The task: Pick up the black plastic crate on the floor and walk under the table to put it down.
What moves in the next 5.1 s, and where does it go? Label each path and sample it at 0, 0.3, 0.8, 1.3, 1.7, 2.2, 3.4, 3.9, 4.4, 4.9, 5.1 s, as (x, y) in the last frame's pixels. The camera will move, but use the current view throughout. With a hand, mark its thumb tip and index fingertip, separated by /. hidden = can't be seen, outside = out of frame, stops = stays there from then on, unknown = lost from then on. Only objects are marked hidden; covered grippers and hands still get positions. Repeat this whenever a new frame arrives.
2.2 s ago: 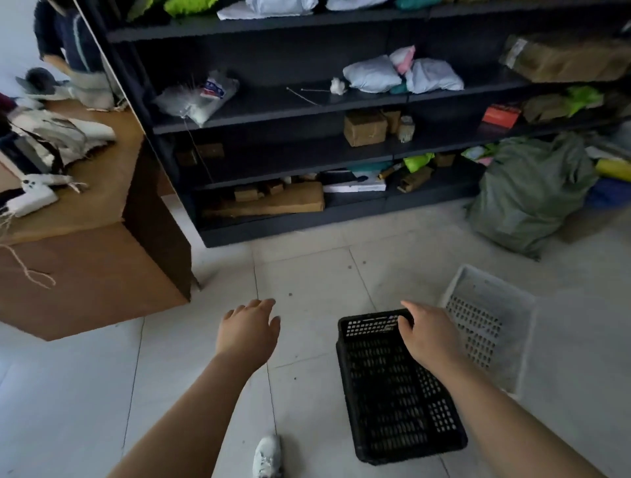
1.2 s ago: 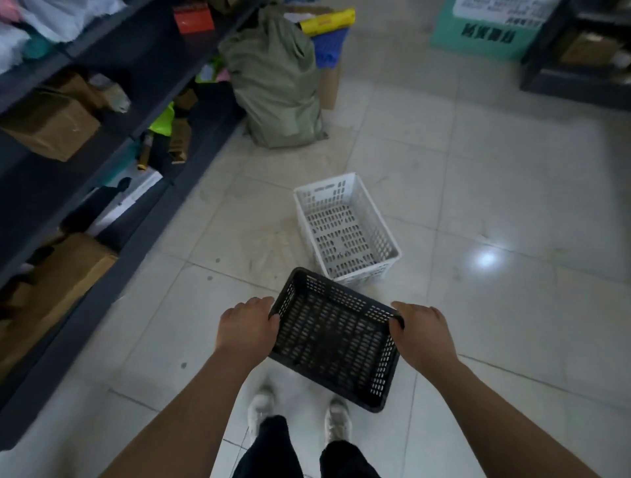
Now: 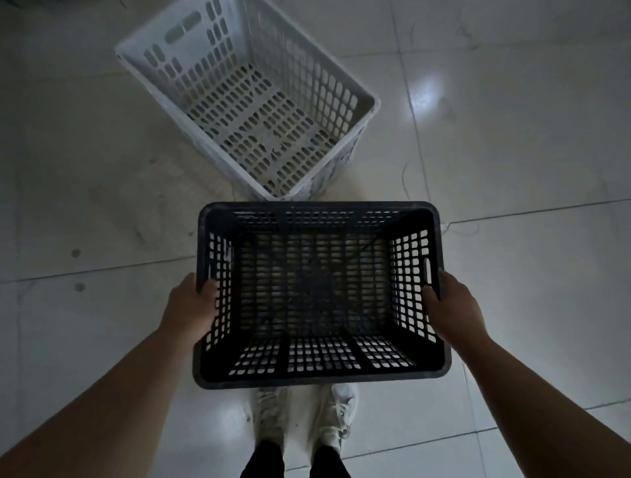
black plastic crate: (319, 293) (319, 293) (318, 293) (329, 309) (398, 306) hidden hidden hidden hidden hidden hidden
left hand: (213, 279)/(201, 278) (204, 280)/(205, 288) (204, 273)/(223, 284) (174, 275)/(197, 290) (8, 200)/(73, 231) unknown
right hand: (425, 288)/(427, 283) (433, 275)/(435, 277) (438, 267)/(421, 278) (485, 276)/(467, 291) outside unknown

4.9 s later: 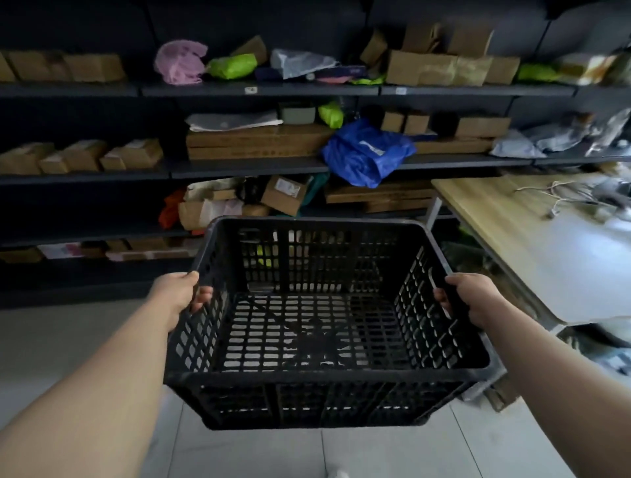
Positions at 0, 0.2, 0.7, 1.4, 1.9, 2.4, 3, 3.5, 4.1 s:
black plastic crate: (323, 322) (341, 283) (365, 238) (411, 228) (425, 232) (431, 235) (429, 238) (429, 240) (427, 226)
left hand: (196, 272)/(208, 282) (233, 233)/(239, 238) (293, 181)/(291, 186) (371, 164)/(373, 170) (399, 172)/(399, 175) (414, 178)/(415, 183) (414, 185)/(415, 189) (411, 187)/(413, 191) (392, 202)/(398, 204)
right hand: (447, 280)/(440, 279) (455, 249)/(449, 251) (464, 223)/(459, 229) (489, 244)/(486, 242) (487, 253)/(493, 261) (482, 258)/(487, 262) (476, 265)/(476, 263) (474, 265)/(472, 265) (414, 217)/(420, 250)

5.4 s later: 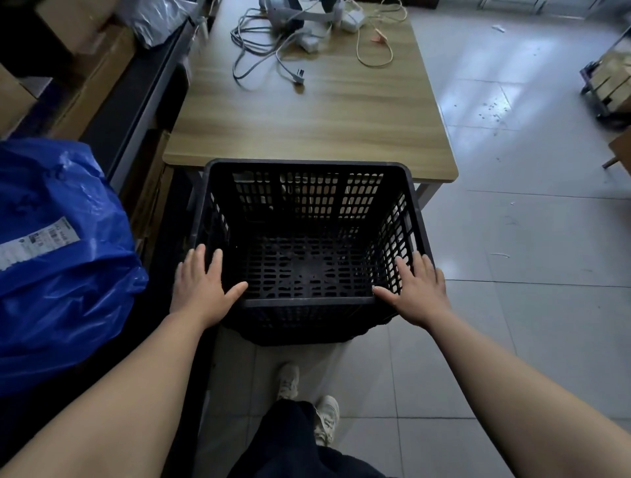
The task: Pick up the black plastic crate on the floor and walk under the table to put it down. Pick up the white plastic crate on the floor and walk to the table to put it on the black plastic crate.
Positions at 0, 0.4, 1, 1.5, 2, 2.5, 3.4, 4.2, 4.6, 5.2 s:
left hand: (245, 278)/(215, 246) (241, 274)/(203, 241) (245, 274)/(209, 241) (320, 199)/(317, 182) (536, 228)/(516, 222) outside outside outside outside outside
right hand: (375, 285)/(400, 255) (374, 279)/(400, 247) (372, 282)/(393, 248) (455, 253)/(467, 240) outside outside outside outside outside outside

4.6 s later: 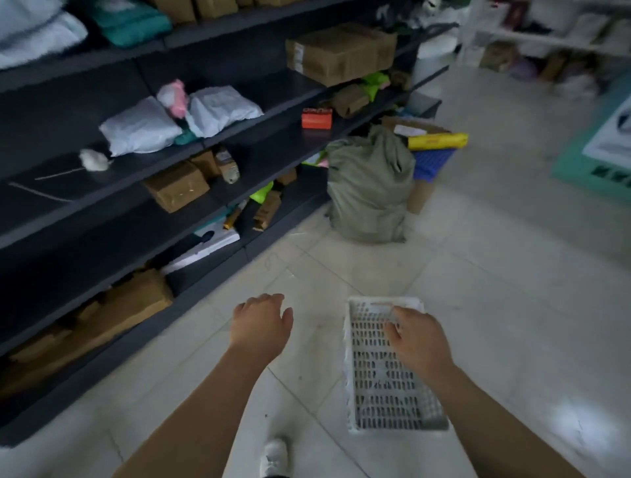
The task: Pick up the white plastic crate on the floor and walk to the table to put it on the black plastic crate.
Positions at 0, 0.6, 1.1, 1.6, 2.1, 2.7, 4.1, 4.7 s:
white plastic crate: (392, 367) (392, 367) (392, 367) (392, 367) (392, 367) (383, 360) (486, 355) (627, 401)
left hand: (287, 304)/(280, 299) (366, 258)/(363, 254) (400, 253)/(395, 253) (400, 281)/(400, 282) (394, 302)/(390, 298) (392, 298)/(384, 307) (501, 226)/(481, 239) outside
right hand: (388, 320)/(391, 316) (424, 315)/(426, 317) (437, 318)/(437, 322) (412, 352)/(421, 358) (403, 411)/(409, 425) (412, 428)/(402, 426) outside outside

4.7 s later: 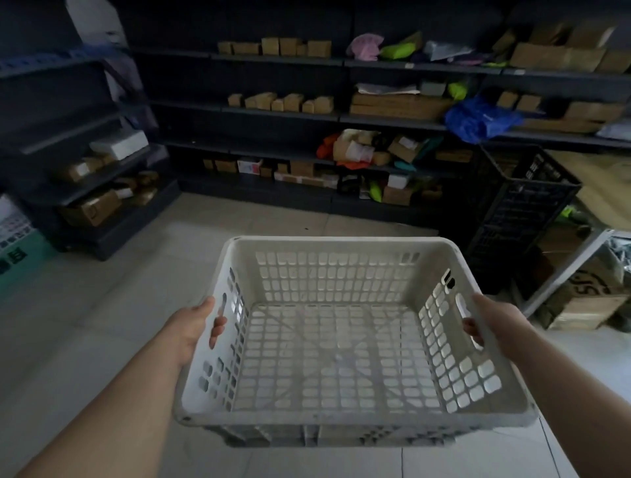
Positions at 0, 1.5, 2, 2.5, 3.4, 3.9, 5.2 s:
white plastic crate: (345, 343) (402, 163) (440, 139) (472, 128) (520, 132) (537, 141) (533, 122)
left hand: (213, 296)/(221, 312) (352, 117)/(353, 126) (394, 98)/(395, 107) (431, 89)/(431, 97) (496, 86)/(495, 93) (529, 90)/(524, 99) (512, 88)/(513, 100)
right hand: (473, 294)/(468, 311) (486, 153)/(482, 163) (519, 124)/(515, 133) (548, 109)/(543, 115) (586, 117)/(580, 124) (596, 125)/(591, 132) (529, 101)/(527, 115)

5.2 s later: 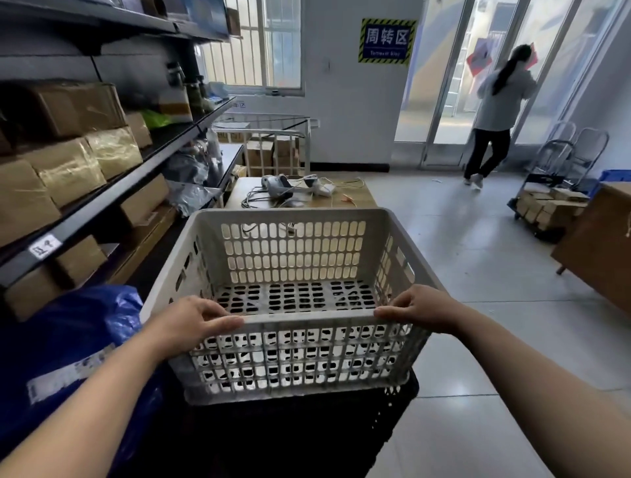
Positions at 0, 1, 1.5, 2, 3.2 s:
white plastic crate: (296, 304) (305, 314) stops
left hand: (247, 318)/(237, 321) (251, 336)/(235, 342) (238, 317)/(206, 294) (240, 310)/(189, 280) (231, 311)/(184, 275)
right hand: (372, 311)/(391, 328) (394, 332)/(422, 343) (401, 320)/(405, 287) (388, 304)/(406, 282) (386, 301)/(404, 283)

